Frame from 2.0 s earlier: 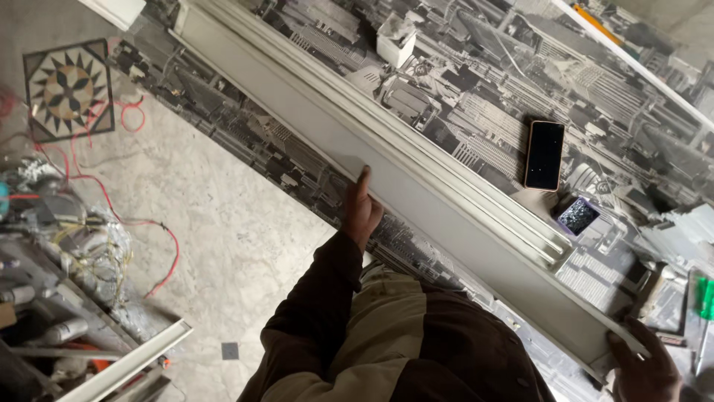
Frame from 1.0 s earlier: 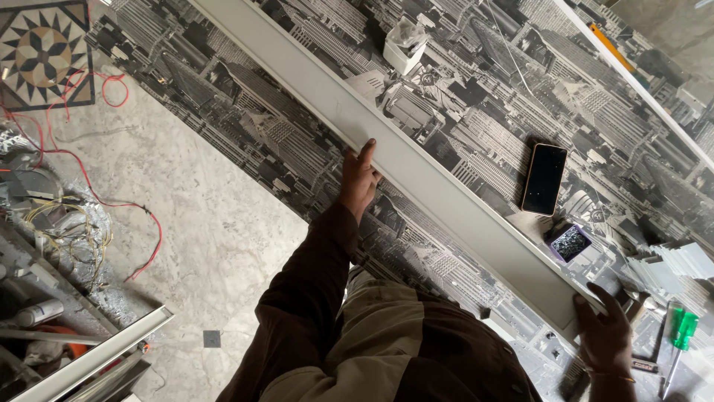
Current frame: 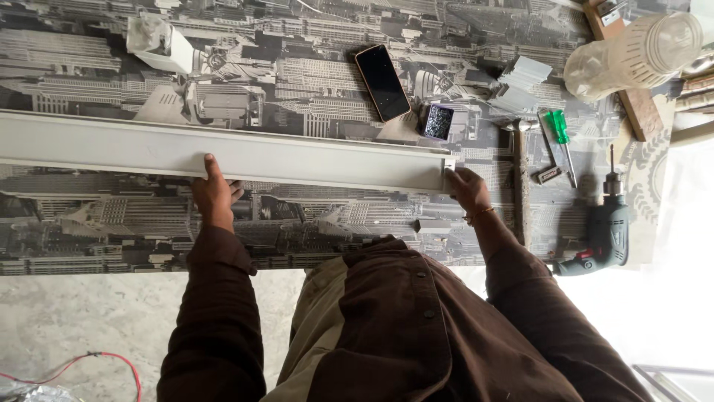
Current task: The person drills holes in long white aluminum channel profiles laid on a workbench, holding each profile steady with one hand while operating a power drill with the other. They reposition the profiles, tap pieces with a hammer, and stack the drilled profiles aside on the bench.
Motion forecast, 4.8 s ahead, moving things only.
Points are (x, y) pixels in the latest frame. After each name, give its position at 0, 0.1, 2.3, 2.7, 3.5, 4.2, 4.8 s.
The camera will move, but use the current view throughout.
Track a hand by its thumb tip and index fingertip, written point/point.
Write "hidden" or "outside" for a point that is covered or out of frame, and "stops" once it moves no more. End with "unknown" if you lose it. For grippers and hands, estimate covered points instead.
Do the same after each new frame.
long white aluminum channel profile: (201, 153) (200, 152) (273, 343) outside outside outside outside
long white aluminum channel profile: (203, 132) (202, 131) hidden hidden outside outside outside
left hand: (208, 147)/(222, 164) (209, 148)/(223, 165) outside outside outside outside outside

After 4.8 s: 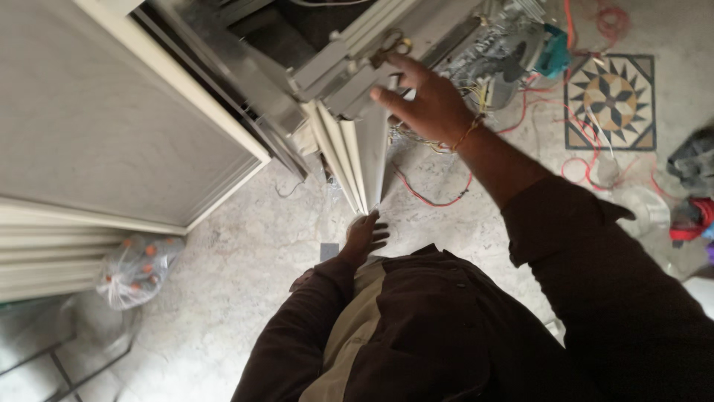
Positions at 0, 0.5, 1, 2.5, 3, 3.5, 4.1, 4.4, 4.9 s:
long white aluminum channel profile: (371, 151) (334, 149) hidden hidden hidden hidden hidden hidden hidden
long white aluminum channel profile: (353, 154) (321, 167) hidden hidden hidden hidden hidden hidden hidden
long ribbed white aluminum profile: (660, 336) (660, 336) (660, 336) outside outside outside outside outside outside
left hand: (378, 208)/(384, 216) (373, 273)/(354, 268) (581, 329)/(579, 312) outside outside outside outside outside outside
right hand: (379, 96)/(388, 58) (487, 324)/(490, 322) outside outside outside outside outside outside outside

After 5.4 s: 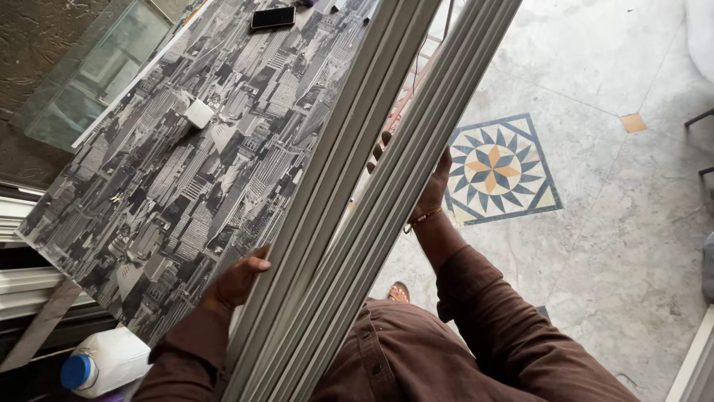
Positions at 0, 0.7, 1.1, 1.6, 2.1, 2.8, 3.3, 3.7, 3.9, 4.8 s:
long ribbed white aluminum profile: (318, 195) (338, 203) (337, 223) (301, 187) (282, 125) (267, 136) stops
long ribbed white aluminum profile: (385, 195) (387, 210) (374, 238) (333, 211) (313, 154) (320, 156) (258, 152) (257, 151) (260, 150) (247, 150)
left hand: (266, 264)/(286, 246) (301, 252)/(307, 228) (331, 287)/(328, 252) (291, 235)/(297, 218) (276, 172)/(284, 163) (271, 171)/(279, 163) (220, 167)/(223, 161) (223, 158)/(226, 154) (226, 159)/(228, 155) (316, 132)/(287, 105)
right hand: (450, 144)/(402, 127) (434, 171)/(391, 163) (423, 189)/(393, 189) (367, 158)/(345, 162) (333, 109)/(320, 114) (334, 121)/(322, 133) (275, 106)/(290, 112) (271, 98)/(294, 102) (274, 104)/(288, 107) (455, 75)/(455, 83)

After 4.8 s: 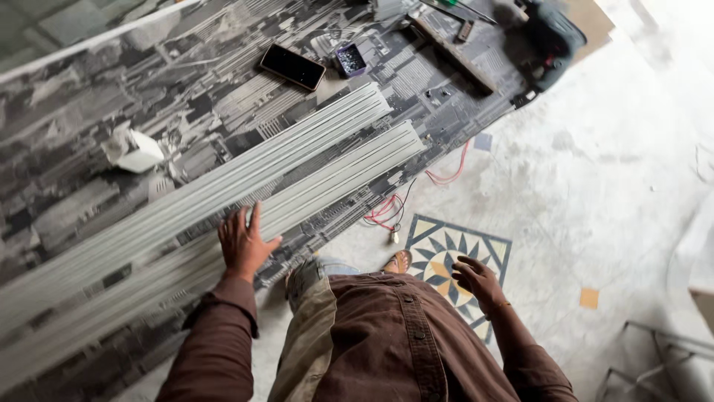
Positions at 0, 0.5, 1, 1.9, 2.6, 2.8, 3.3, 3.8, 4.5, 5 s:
long ribbed white aluminum profile: (218, 257) (228, 256) (237, 257) (244, 232) (244, 239) stops
long ribbed white aluminum profile: (184, 209) (184, 209) (184, 209) (184, 209) (213, 211) (221, 213) (228, 198) (223, 191) (238, 172) (238, 172)
small aluminum angle bracket: hidden hidden hidden hidden hidden hidden hidden hidden (383, 1) (412, 20)
stack of aluminum angle brackets: hidden hidden hidden hidden hidden hidden hidden hidden (380, 1) (406, 18)
left hand: (282, 236)/(260, 197) (280, 238)/(256, 199) (282, 251)/(258, 216) (360, 200)/(333, 162) (277, 193)/(253, 142) (284, 201)/(258, 151) (314, 179)/(290, 132) (313, 182)/(292, 139) (352, 175)/(320, 144) (372, 178)/(346, 152)
right hand: (455, 258)/(453, 253) (430, 158)/(430, 150) (410, 126)/(414, 121) (412, 133)/(411, 130) (373, 120)/(375, 105) (372, 118)/(373, 104) (379, 94)/(370, 87) (383, 103)/(377, 98) (383, 10)/outside (405, 39)/(413, 33)

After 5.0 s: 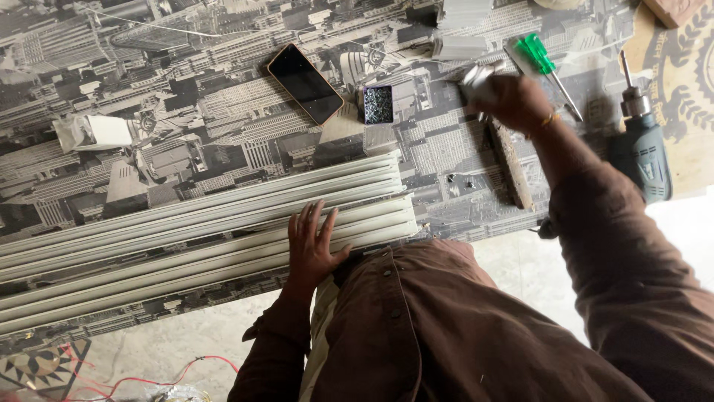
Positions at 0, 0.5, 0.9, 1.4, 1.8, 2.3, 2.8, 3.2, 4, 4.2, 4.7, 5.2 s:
small aluminum angle bracket: (477, 84) (500, 139) (460, 217) (428, 216) (416, 217) stops
small aluminum angle bracket: hidden (470, 142) (470, 142) (470, 142) (470, 142) (470, 142) (470, 142) (470, 142) (482, 134) (485, 142) (423, 159) (402, 169)
stack of aluminum angle brackets: (471, 80) (464, 143) stops
left hand: (352, 245)/(334, 209) (369, 251)/(363, 213) (363, 243)/(367, 207) (362, 250)/(366, 216) (366, 248)/(370, 214) (370, 249)/(375, 213) (369, 249)/(374, 215) (383, 254)/(374, 213) (353, 202)/(360, 149) stops
right hand: (459, 103)/(474, 92) (477, 143)/(489, 133) (452, 211)/(461, 202) (428, 212)/(436, 208) (418, 214)/(418, 206) (417, 221)/(417, 205) (419, 220)/(418, 205) (455, 161)/(457, 157) (469, 148)/(485, 108) (476, 156)/(496, 112) (423, 165)/(430, 154) (401, 171)/(404, 160)

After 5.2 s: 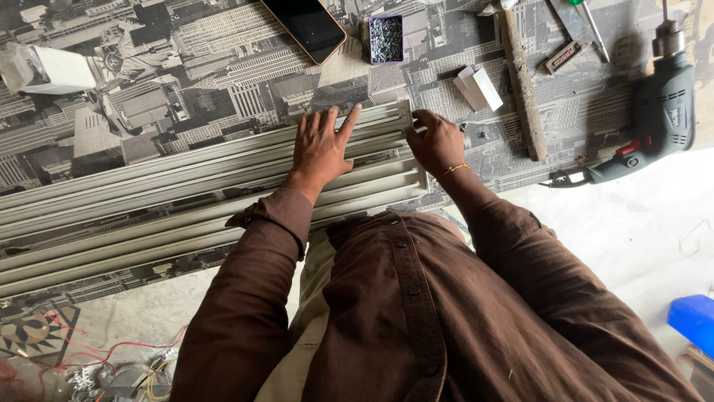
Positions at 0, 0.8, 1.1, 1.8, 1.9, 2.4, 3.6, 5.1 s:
handful of small screws: hidden hidden hidden hidden hidden (406, 21) (479, 133) (479, 133)
wooden-handled hammer: (522, 80) (522, 80) (522, 80) (522, 80) (522, 80) (522, 80) (519, 69) (453, 195)
left hand: (351, 163)/(360, 100) (363, 163)/(365, 99) (366, 166)/(367, 97) (365, 165)/(367, 102) (365, 164)/(366, 101) (364, 160)/(366, 95) (399, 154)/(414, 89) (397, 154)/(420, 103)
right hand: (406, 121)/(409, 110) (383, 36)/(375, 33) (372, 34)/(359, 24) (369, 34)/(353, 26) (367, 33)/(355, 25) (378, 21)/(378, 12) (513, 116)/(528, 98) (439, 217)/(460, 185)

